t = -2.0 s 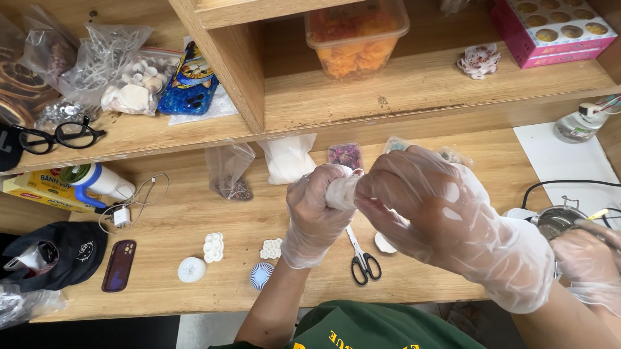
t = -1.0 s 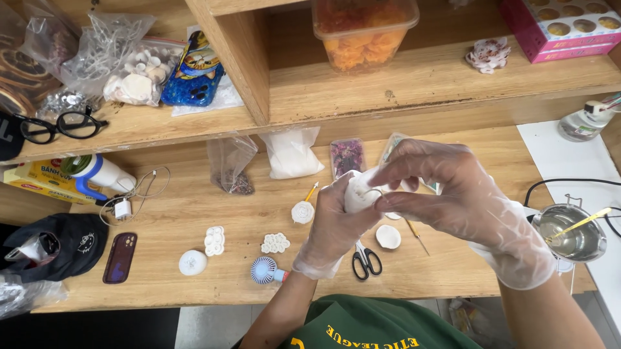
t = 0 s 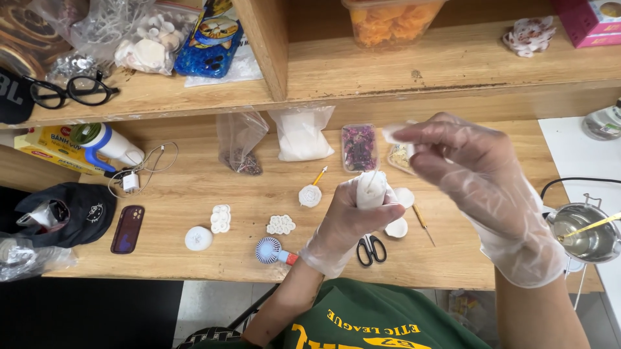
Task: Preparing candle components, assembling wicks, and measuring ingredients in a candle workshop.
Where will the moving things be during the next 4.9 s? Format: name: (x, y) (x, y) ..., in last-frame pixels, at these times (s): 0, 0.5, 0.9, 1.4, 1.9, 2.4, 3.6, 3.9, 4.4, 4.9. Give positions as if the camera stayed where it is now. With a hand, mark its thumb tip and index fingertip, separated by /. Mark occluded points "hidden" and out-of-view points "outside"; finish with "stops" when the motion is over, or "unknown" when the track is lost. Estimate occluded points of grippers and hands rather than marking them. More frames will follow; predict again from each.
white tapered wax candle: (371, 190) (372, 193) (370, 189) (377, 186) (360, 208) (404, 216) (470, 211) stops
white candle wick: (373, 178) (379, 173) (378, 165) (386, 158) (370, 183) (423, 199) (572, 250) (586, 245) (572, 241) (561, 238)
left hand: (402, 208)/(392, 205) (398, 213)/(394, 206) (396, 206)/(395, 196) (372, 191)/(395, 182) (372, 219)/(374, 204) (414, 213)/(416, 215) (562, 244)/(556, 241) (563, 233)/(560, 231) (476, 221)/(473, 220) (462, 217)/(460, 216)
right hand: (417, 163)/(400, 142) (400, 162)/(384, 151) (413, 152)/(389, 150) (423, 160)/(420, 134) (469, 231)/(469, 219) (447, 205)/(435, 201) (582, 261)/(587, 254) (602, 259)/(596, 252) (563, 235)/(558, 236) (574, 236)/(570, 237)

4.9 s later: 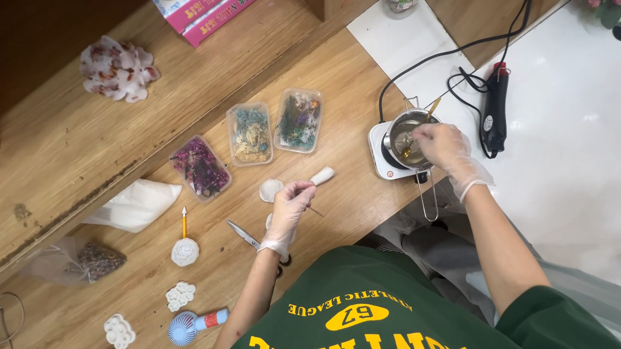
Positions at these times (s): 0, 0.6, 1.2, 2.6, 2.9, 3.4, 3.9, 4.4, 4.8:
white tapered wax candle: (322, 176) (322, 176) (322, 176) (322, 176) (322, 176) (334, 164) (255, 197) (227, 223) (215, 230)
white candle wick: (408, 144) (412, 139) (413, 141) (419, 147) (425, 149) (424, 144) (421, 143) (274, 189) (197, 238)
left hand: (313, 190)/(314, 186) (307, 195)/(308, 192) (305, 198)/(305, 197) (299, 206)/(300, 204) (302, 205)/(302, 199) (333, 171)/(328, 159) (264, 201)/(253, 192) (260, 220)/(253, 208) (210, 266)/(211, 259)
right hand: (416, 137)/(415, 138) (422, 129)/(427, 127) (421, 131)/(425, 130) (429, 142)/(437, 144) (436, 143)/(447, 146) (434, 144)/(442, 150) (431, 143)/(438, 147) (303, 197)/(298, 206) (237, 250)/(234, 258)

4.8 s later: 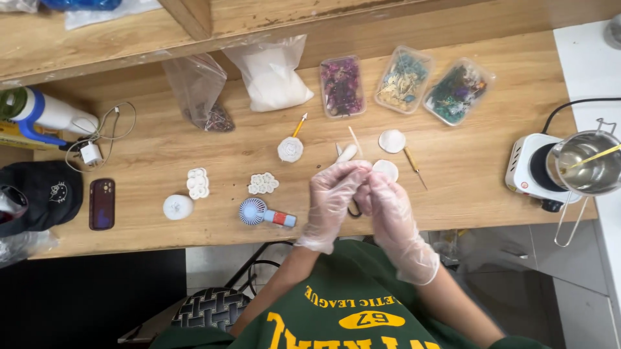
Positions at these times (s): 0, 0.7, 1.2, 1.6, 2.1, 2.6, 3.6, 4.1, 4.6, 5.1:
white candle wick: (356, 143) (333, 137) (377, 138) (365, 183) (372, 177) (377, 169) (378, 159) (361, 169) (369, 140) (381, 152)
wooden-handled awl: (413, 165) (428, 146) (438, 175) (434, 175) (407, 160) (389, 168) (388, 150) (383, 152) (378, 154) (413, 154)
left hand: (362, 173)/(365, 167) (314, 173)/(319, 166) (352, 161)/(348, 155) (367, 163)/(364, 165) (364, 155)/(353, 165) (362, 155)/(365, 171) (361, 167)/(361, 168) (360, 157)/(340, 158) (357, 144)/(364, 120) (377, 159)/(371, 154)
right hand: (378, 176)/(368, 181) (427, 146)/(430, 147) (432, 178)/(446, 177) (429, 190)/(428, 169) (405, 171)/(402, 149) (391, 177)/(387, 168) (398, 159)/(392, 158) (376, 176)/(378, 169) (390, 163)/(400, 168) (391, 160)/(392, 165)

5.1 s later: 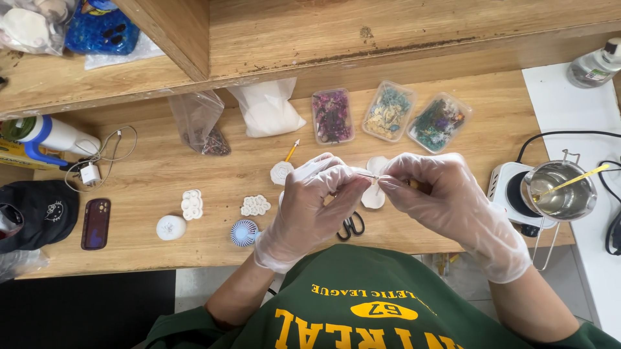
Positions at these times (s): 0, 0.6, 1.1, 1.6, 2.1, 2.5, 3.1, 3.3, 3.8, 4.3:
white candle wick: (374, 178) (369, 183) (370, 178) (373, 194) (387, 180) (383, 184) (379, 188) (381, 186) (385, 182) (388, 171)
wooden-handled awl: (403, 181) (373, 184) (376, 179) (381, 201) (382, 197) (383, 195) (384, 191) (384, 188) (391, 177) (396, 167)
left hand: (369, 186)/(364, 181) (358, 191)/(349, 198) (362, 191)/(351, 193) (364, 189)/(357, 190) (382, 193)/(372, 185) (381, 187)/(373, 183) (371, 168)/(359, 176) (367, 164)/(365, 181) (384, 174)/(370, 171) (382, 179)/(373, 185)
right hand: (383, 186)/(384, 190) (375, 195)/(394, 188) (387, 190)/(403, 186) (387, 204)/(407, 215) (396, 185)/(415, 197) (390, 192)/(412, 197) (386, 201)/(407, 202) (391, 197)/(407, 202) (396, 196)/(398, 197) (401, 177)/(415, 201)

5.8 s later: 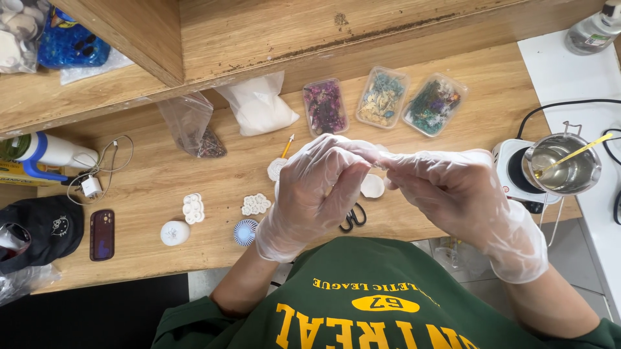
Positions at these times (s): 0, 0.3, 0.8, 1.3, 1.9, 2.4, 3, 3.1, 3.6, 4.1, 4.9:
white tapered wax candle: hidden hidden hidden (330, 171) (336, 166) (342, 172) (333, 176) (333, 176) (341, 175) (350, 175) (357, 180)
white candle wick: (378, 164) (359, 160) (344, 158) (355, 192) (393, 181) (367, 169) hidden hidden hidden (305, 164) hidden
wooden-handled awl: hidden (393, 168) (416, 179) (404, 186) stops
left hand: (369, 165)/(355, 170) (346, 162)/(344, 155) (318, 166)/(330, 173) (351, 194)/(348, 196) (338, 175)/(327, 165) (344, 180)/(335, 161) (339, 182)/(325, 163) (340, 182)/(326, 163) (347, 184)/(331, 161) (357, 191)/(340, 164) (367, 198)/(352, 170)
right hand: (399, 183)/(387, 165) (406, 179)/(397, 143) (418, 187)/(418, 176) (362, 197)/(358, 192) (404, 183)/(403, 177) (387, 171)/(384, 153) (350, 180)/(348, 169) (346, 183)/(339, 166) (361, 184)/(349, 170) (390, 179)/(352, 174) (380, 181)/(375, 157)

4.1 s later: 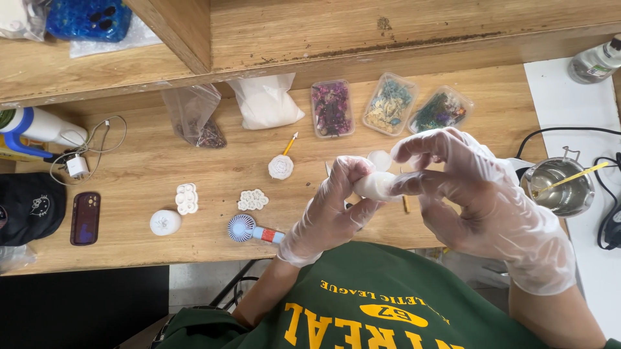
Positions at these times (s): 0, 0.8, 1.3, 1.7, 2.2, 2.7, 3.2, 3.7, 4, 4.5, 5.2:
white tapered wax candle: (376, 185) (386, 192) (374, 183) (361, 201) (315, 222) (298, 191) (302, 185) (306, 189) stops
round white silicone mold: (373, 193) (373, 193) (373, 193) (373, 193) (373, 193) (373, 193) (373, 193) (383, 196) (390, 194) (400, 191) (514, 189)
left hand: (382, 202)/(367, 172) (392, 210)/(378, 179) (374, 189)/(365, 166) (353, 210)/(348, 181) (329, 228)/(315, 203) (314, 205)/(310, 182) (303, 192)/(298, 180) (378, 204)/(356, 172) (391, 204)/(368, 176) (397, 199)/(372, 178) (494, 181)/(488, 170)
right hand: (429, 195)/(393, 187) (414, 195)/(412, 170) (402, 205)/(404, 174) (378, 228)/(381, 201) (327, 241)/(327, 220) (432, 228)/(437, 215) (439, 267)/(445, 254) (596, 189)/(610, 190) (578, 171)/(576, 173) (515, 229)/(499, 223) (544, 230)/(551, 229)

